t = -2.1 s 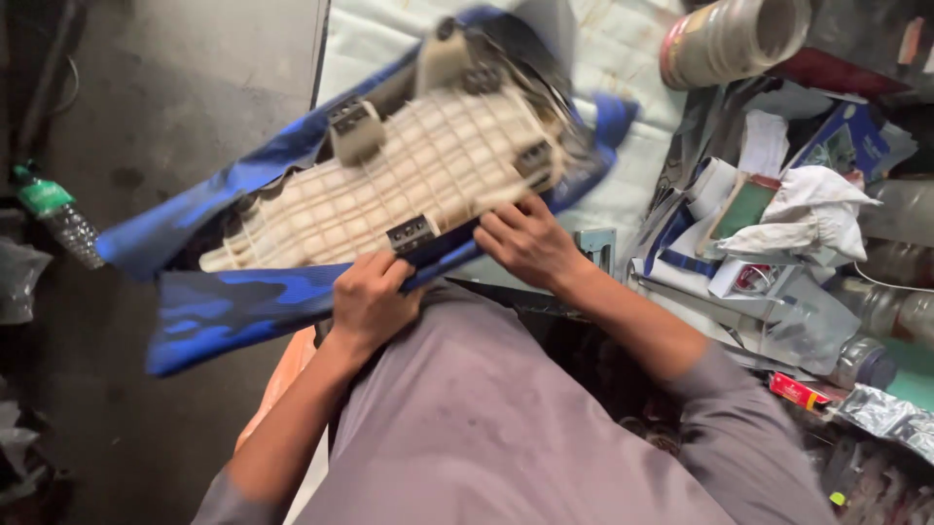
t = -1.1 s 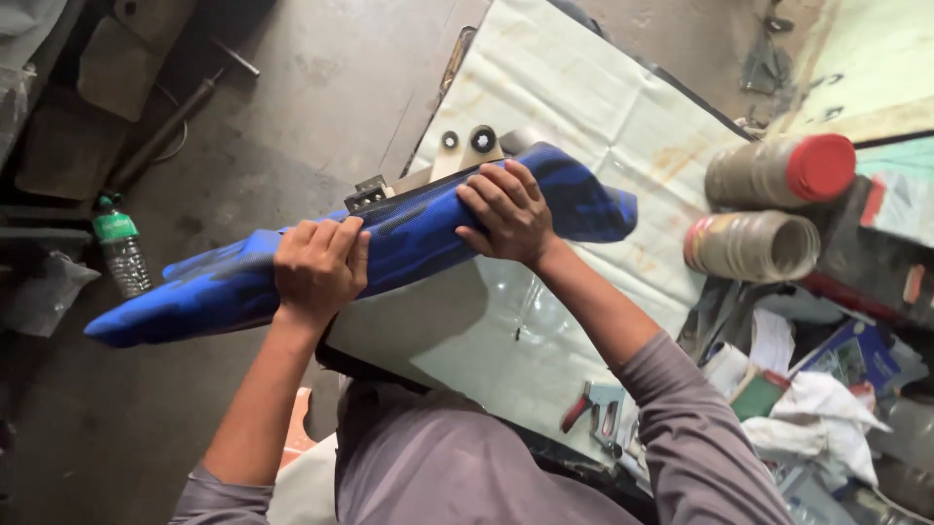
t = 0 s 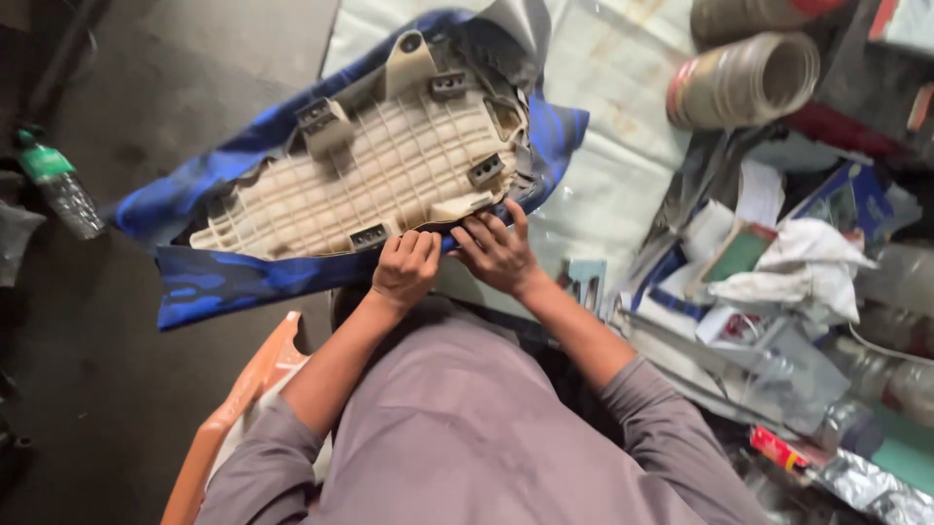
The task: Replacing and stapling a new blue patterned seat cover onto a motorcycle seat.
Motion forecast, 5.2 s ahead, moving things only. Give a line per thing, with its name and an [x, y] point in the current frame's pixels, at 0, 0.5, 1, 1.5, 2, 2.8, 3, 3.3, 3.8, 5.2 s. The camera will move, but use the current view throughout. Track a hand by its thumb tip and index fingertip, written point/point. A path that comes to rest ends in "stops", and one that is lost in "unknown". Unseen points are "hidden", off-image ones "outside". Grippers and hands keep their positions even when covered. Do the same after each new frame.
motorcycle seat with blue camouflage cover: [365, 175] [399, 220] [378, 225] [377, 231] [369, 230] [386, 221] [389, 224] [389, 239] [401, 228] [411, 234]
metal staple gun with red handle: [584, 284] [590, 298] [483, 318] [479, 326] [464, 321] [465, 304] [475, 296] [470, 290] [459, 316] [447, 310]
left hand: [433, 249]/[433, 236] [448, 301]/[452, 278] [437, 297]/[428, 289] [437, 296]/[425, 286] [440, 297]/[426, 287] [429, 293]/[450, 273] [415, 304]/[406, 253] [408, 286]/[405, 257] [421, 308]/[398, 270] [401, 254]/[399, 246]
right hand: [453, 255]/[463, 228] [561, 298]/[597, 303] [481, 340]/[488, 324] [479, 329]/[487, 321] [450, 333]/[463, 327] [457, 324]/[465, 317] [466, 318]/[472, 321] [469, 314]/[473, 317] [463, 351]/[468, 346] [416, 329]/[427, 342]

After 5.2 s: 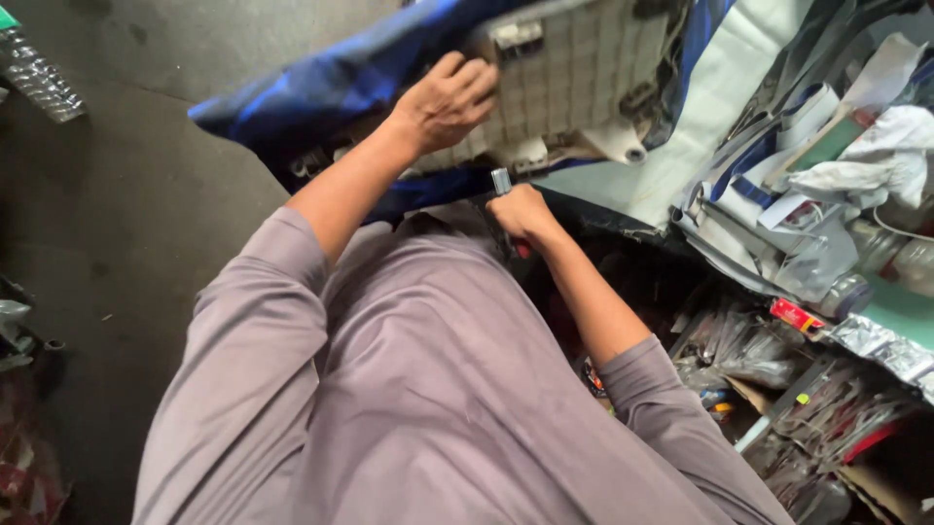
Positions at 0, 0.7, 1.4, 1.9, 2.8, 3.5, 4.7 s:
motorcycle seat with blue camouflage cover: [489, 95] [502, 89] [491, 95] [475, 116] [639, 118] outside outside
metal staple gun with red handle: [505, 193] [513, 212] [472, 186] [583, 269] [751, 103] stops
left hand: [477, 121]/[474, 111] [482, 114]/[480, 99] [479, 109]/[480, 96] [533, 244]/[548, 160] [676, 79]/[654, 65] [596, 12]/outside outside
right hand: [494, 207]/[504, 221] [502, 233]/[505, 232] [468, 196]/[483, 194] [569, 279]/[579, 280] [679, 139]/[635, 119] [786, 32]/[790, 28] outside

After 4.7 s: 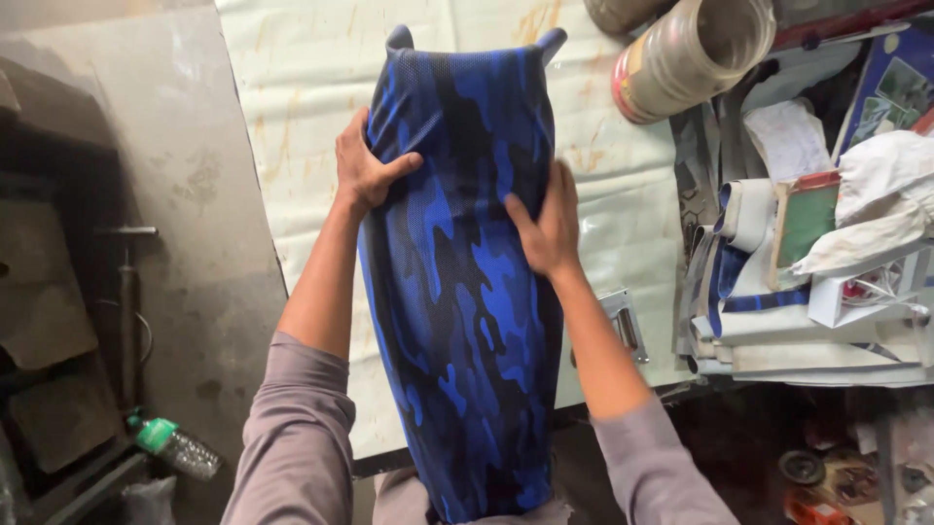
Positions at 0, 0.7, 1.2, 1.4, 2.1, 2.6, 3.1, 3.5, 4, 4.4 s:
motorcycle seat with blue camouflage cover: [464, 277] [415, 295] [305, 395] [310, 395] [388, 368] [427, 348] [416, 354] [405, 355] [410, 346] [394, 346]
left hand: [423, 158]/[381, 126] [595, 260]/[589, 170] [506, 375]/[514, 315] [511, 374]/[511, 305] [517, 362]/[510, 325] [546, 344]/[549, 306] [570, 349]/[549, 313] [564, 356]/[542, 330] [568, 352]/[540, 329] [575, 364]/[542, 341]
right hand: [514, 200]/[557, 164] [426, 328]/[391, 318] [569, 359]/[549, 361] [507, 279]/[492, 282] [489, 276]/[509, 292] [497, 259]/[510, 276] [496, 280]/[507, 292] [494, 289]/[515, 300] [500, 273]/[519, 292] [499, 302]/[514, 320]

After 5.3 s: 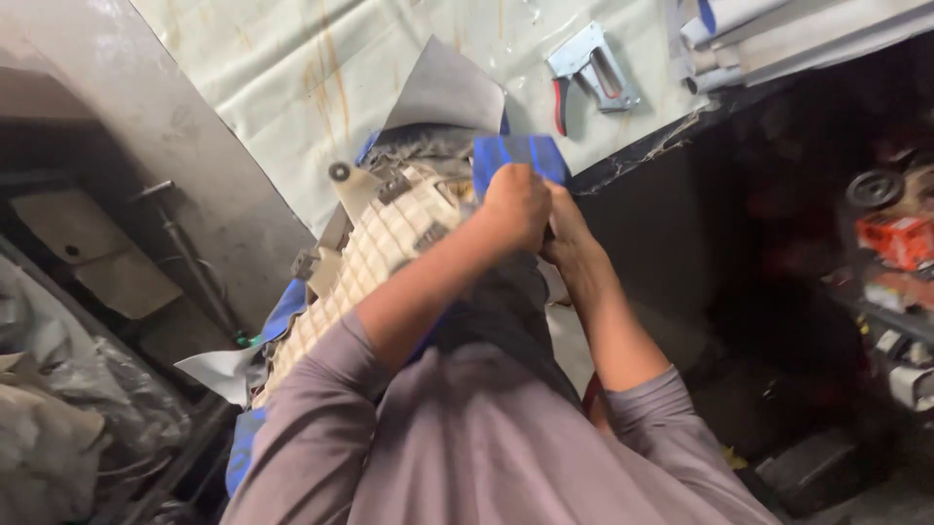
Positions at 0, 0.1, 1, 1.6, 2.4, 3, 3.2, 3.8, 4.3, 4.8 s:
motorcycle seat with blue camouflage cover: [372, 262] [393, 285] [396, 294] [390, 311] [399, 305] [387, 309] [387, 304] [388, 305] [385, 311] [401, 313]
metal staple gun with red handle: [591, 76] [591, 76] [591, 76] [591, 76] [580, 108] [548, 204] [542, 202] [552, 169] [587, 122] [589, 34]
left hand: [525, 223]/[514, 209] [517, 244]/[505, 220] [505, 274]/[499, 222] [507, 256]/[499, 221] [505, 252]/[497, 223] [500, 250]/[491, 223] [498, 250]/[490, 224] [498, 251]/[491, 223] [502, 257]/[491, 224] [408, 311]/[371, 282]
right hand: [537, 170]/[507, 184] [532, 190]/[513, 195] [526, 156]/[517, 132] [502, 187]/[495, 185] [571, 125]/[567, 105] [537, 203]/[517, 184] [535, 198]/[511, 184] [525, 182]/[521, 171] [569, 149]/[568, 135] [537, 234]/[512, 243]

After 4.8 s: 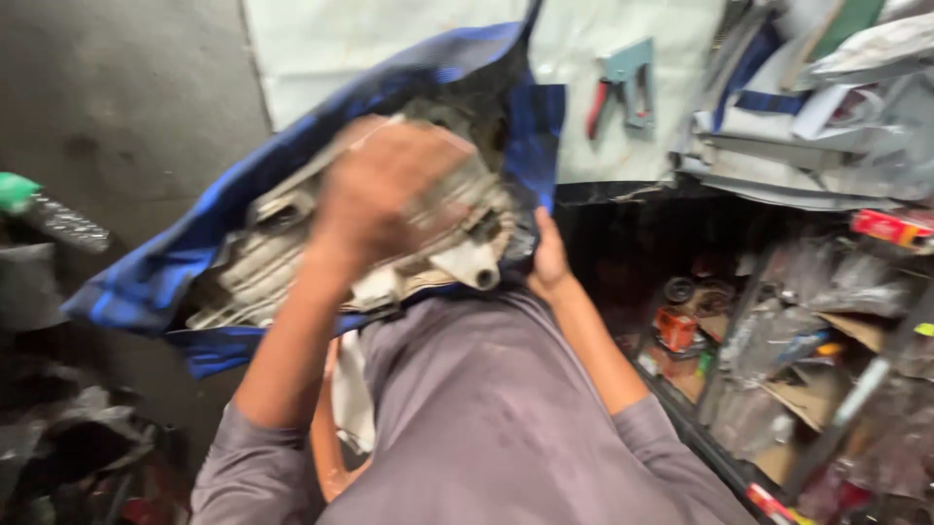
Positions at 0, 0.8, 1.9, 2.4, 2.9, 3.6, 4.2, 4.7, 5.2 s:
motorcycle seat with blue camouflage cover: [350, 211] [406, 155] outside [416, 166] [401, 184] [342, 111] [349, 78] [299, 27] [357, 63]
left hand: [441, 203]/[443, 144] [345, 102]/[302, 87] outside [200, 52]/[219, 63] [245, 84]/[239, 61] outside outside outside outside
right hand: [542, 207]/[507, 204] [571, 22]/[523, 27] [508, 171]/[592, 116] [510, 297]/[542, 257] [325, 51]/[341, 26] outside outside outside outside

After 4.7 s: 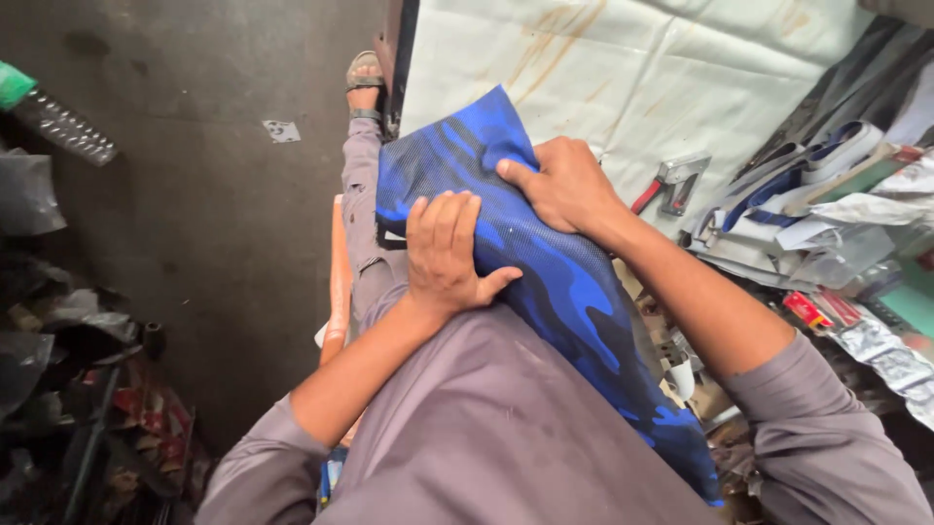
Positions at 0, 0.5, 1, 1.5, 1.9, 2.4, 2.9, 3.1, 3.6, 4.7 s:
motorcycle seat with blue camouflage cover: [569, 299] [593, 319] [576, 327] [552, 316] [617, 273] [603, 242] [594, 226] [595, 226] [588, 218] [606, 215]
metal staple gun with red handle: [673, 182] [673, 182] [673, 182] [673, 182] [673, 182] [673, 182] [659, 159] [620, 218] [520, 292] [541, 283]
left hand: [522, 262]/[476, 199] [548, 255]/[480, 222] [539, 266]/[477, 233] [520, 296]/[461, 258] [520, 367]/[471, 352] [564, 339]/[553, 340] [534, 349]/[542, 333] [530, 351]/[540, 334] [516, 330]/[531, 322] [515, 330]/[534, 320]
right hand: [500, 165]/[523, 177] [509, 194]/[543, 194] [550, 222]/[564, 189] [568, 394]/[618, 371] [683, 337]/[685, 323] [683, 274]/[710, 255] [660, 231]/[696, 225] [652, 283]/[661, 268] [564, 372]/[570, 355] [562, 371]/[573, 355]

